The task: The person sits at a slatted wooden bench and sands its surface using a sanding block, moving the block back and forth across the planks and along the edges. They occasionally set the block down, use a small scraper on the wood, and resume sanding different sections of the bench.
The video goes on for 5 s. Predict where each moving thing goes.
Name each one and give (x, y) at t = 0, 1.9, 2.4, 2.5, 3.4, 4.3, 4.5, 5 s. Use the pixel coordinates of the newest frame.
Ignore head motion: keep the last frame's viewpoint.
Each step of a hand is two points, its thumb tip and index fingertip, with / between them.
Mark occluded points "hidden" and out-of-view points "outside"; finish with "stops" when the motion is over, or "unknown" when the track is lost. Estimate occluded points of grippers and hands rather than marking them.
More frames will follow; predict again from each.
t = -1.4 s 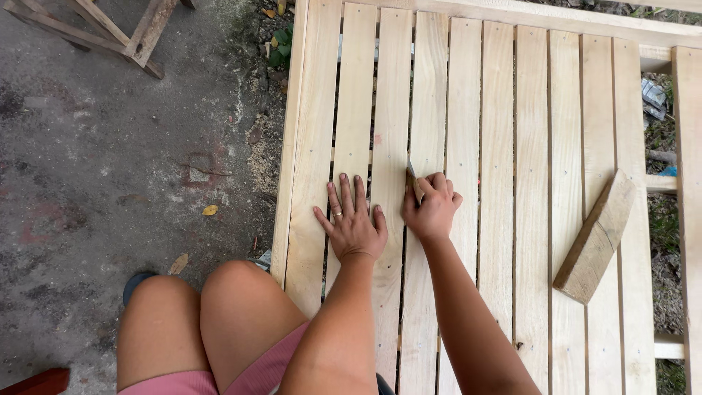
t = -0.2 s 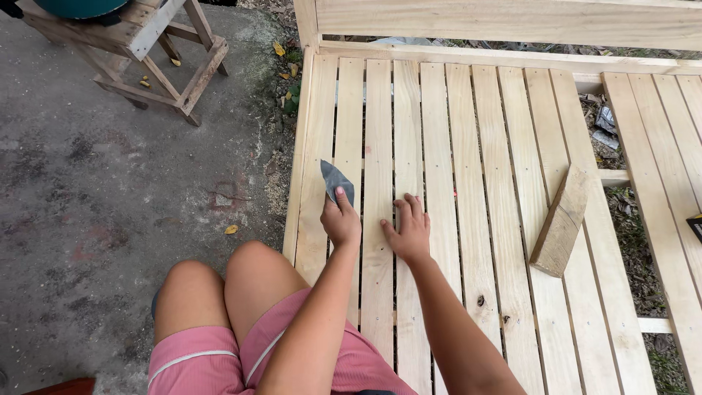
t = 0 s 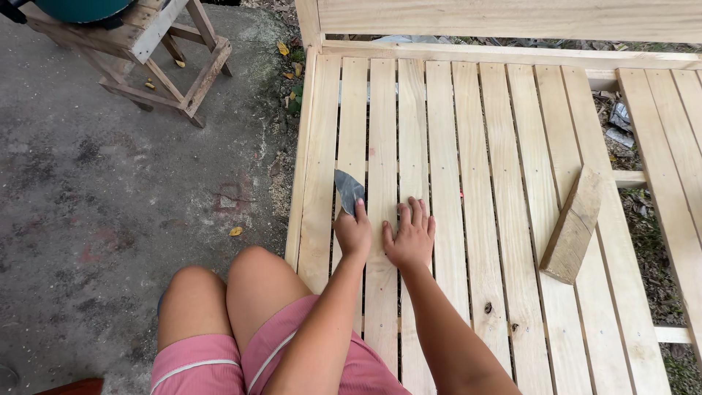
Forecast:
sandpaper sheet, gray with tan backing: (350, 194) (361, 185) (362, 192) (359, 211) (363, 187) (364, 204) (365, 183) (364, 202)
left hand: (358, 194)/(358, 198) (362, 207)/(360, 204) (361, 212)/(361, 207) (361, 217)/(360, 211) stops

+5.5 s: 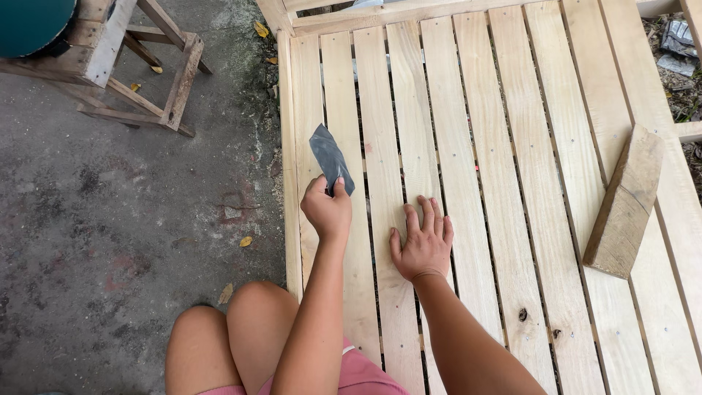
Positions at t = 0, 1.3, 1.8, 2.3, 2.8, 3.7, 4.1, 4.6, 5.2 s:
sandpaper sheet, gray with tan backing: (331, 161) (451, 239) (424, 275) (406, 132) (423, 196) (404, 137) (407, 211) (402, 191) (403, 205)
left hand: (341, 183)/(337, 186) (449, 255)/(450, 238) (361, 208)/(352, 187) (363, 220)/(352, 193) (363, 224)/(352, 197) (362, 229)/(352, 200) (357, 223)/(353, 197) (363, 220)/(355, 194) (365, 221)/(364, 205)
right hand: (395, 231)/(408, 206) (473, 237)/(466, 224) (393, 294)/(398, 256) (371, 145)/(386, 111) (388, 215)/(405, 177) (370, 150)/(384, 118) (375, 234)/(385, 196) (365, 207)/(379, 171) (379, 213)/(376, 185)

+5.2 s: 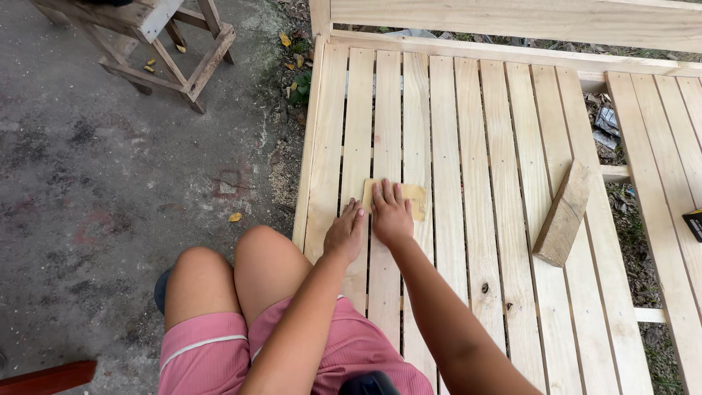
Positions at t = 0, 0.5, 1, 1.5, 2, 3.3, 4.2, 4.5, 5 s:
sandpaper sheet, gray with tan backing: (395, 200) (403, 250) (404, 269) (404, 275) (402, 232) (427, 233) (424, 259) (445, 260) (413, 257)
left hand: (363, 205)/(361, 195) (367, 209)/(361, 198) (363, 210)/(356, 198) (364, 216)/(357, 203) (363, 218)/(356, 204) (394, 241)/(388, 220) (406, 253)/(400, 244) (419, 249)/(413, 244) (395, 246)/(397, 231)
right hand: (373, 203)/(374, 180) (380, 254)/(379, 232) (379, 277)/(382, 253) (382, 281)/(380, 256) (379, 241)/(380, 215) (402, 242)/(405, 218) (421, 288)/(424, 297) (419, 267)/(420, 275) (411, 274)/(424, 288)

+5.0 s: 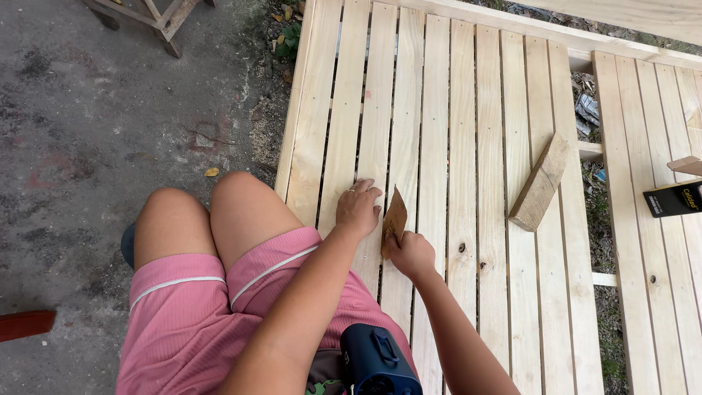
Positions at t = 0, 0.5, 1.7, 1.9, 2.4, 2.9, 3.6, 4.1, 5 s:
sandpaper sheet, gray with tan backing: (394, 221) (390, 212) (391, 202) (391, 223) (386, 201) (390, 211) (386, 220) (399, 211) (393, 199)
left hand: (377, 208)/(380, 193) (377, 209)/(382, 191) (375, 211)/(382, 185) (377, 213)/(383, 186) (377, 210)/(381, 186) (375, 211)/(370, 176) (371, 208)/(364, 172) stops
right hand: (391, 237)/(402, 252) (384, 233)/(392, 241) (391, 225)/(396, 236) (388, 235)/(393, 240) (389, 230)/(394, 237) (386, 225)/(394, 231) (386, 238)/(392, 225) (384, 224)/(405, 200) (383, 223)/(399, 204)

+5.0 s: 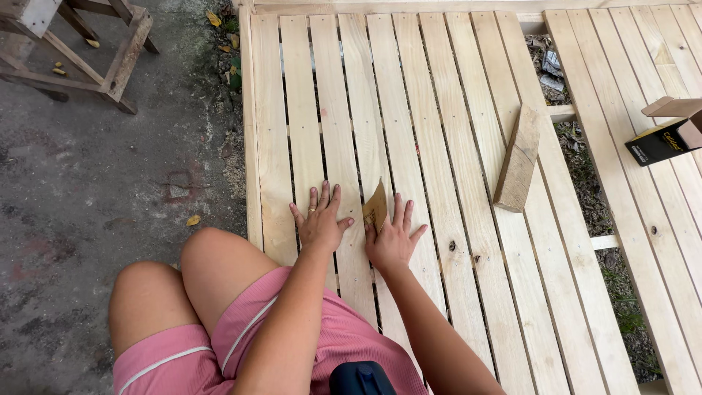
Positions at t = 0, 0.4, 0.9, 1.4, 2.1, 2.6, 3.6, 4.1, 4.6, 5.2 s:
sandpaper sheet, gray with tan backing: (375, 208) (368, 207) (361, 225) (358, 240) (384, 224) (395, 212) (390, 213) (387, 212) (385, 211) (370, 242)
left hand: (352, 220)/(337, 187) (352, 222)/(336, 187) (347, 220)/(334, 184) (346, 221)/(334, 184) (351, 223)/(334, 187) (373, 256)/(369, 250) (366, 251)/(364, 244) (364, 229)/(362, 228) (366, 249)/(364, 244) (343, 222)/(347, 211)
right hand: (371, 235)/(382, 212) (371, 233)/(377, 198) (378, 248)/(375, 206) (382, 259)/(375, 217) (392, 243)/(398, 207) (400, 215)/(409, 195) (397, 220)/(400, 203) (395, 225)/(400, 201) (392, 227)/(398, 200) (376, 257)/(385, 253)

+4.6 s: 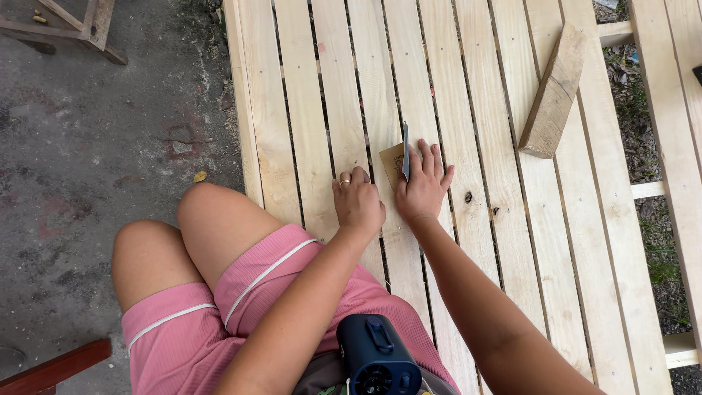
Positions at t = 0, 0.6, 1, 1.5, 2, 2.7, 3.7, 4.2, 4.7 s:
sandpaper sheet, gray with tan backing: (396, 161) (379, 195) (382, 176) (418, 166) (394, 178) (372, 166) (355, 137) (354, 95) (427, 205)
left hand: (375, 203)/(374, 197) (351, 174)/(354, 162) (360, 175)/(361, 163) (357, 170)/(360, 165) (325, 150)/(311, 134) (322, 147)/(306, 133) (320, 140)/(308, 116) (333, 139)/(310, 120) (349, 139)/(338, 110)
right hand: (403, 179)/(410, 148) (386, 210)/(395, 206) (387, 198)/(395, 195) (402, 187)/(409, 183) (393, 191)/(400, 195) (364, 185)/(396, 151) (345, 158)/(370, 113) (341, 113)/(366, 70) (412, 219)/(430, 186)

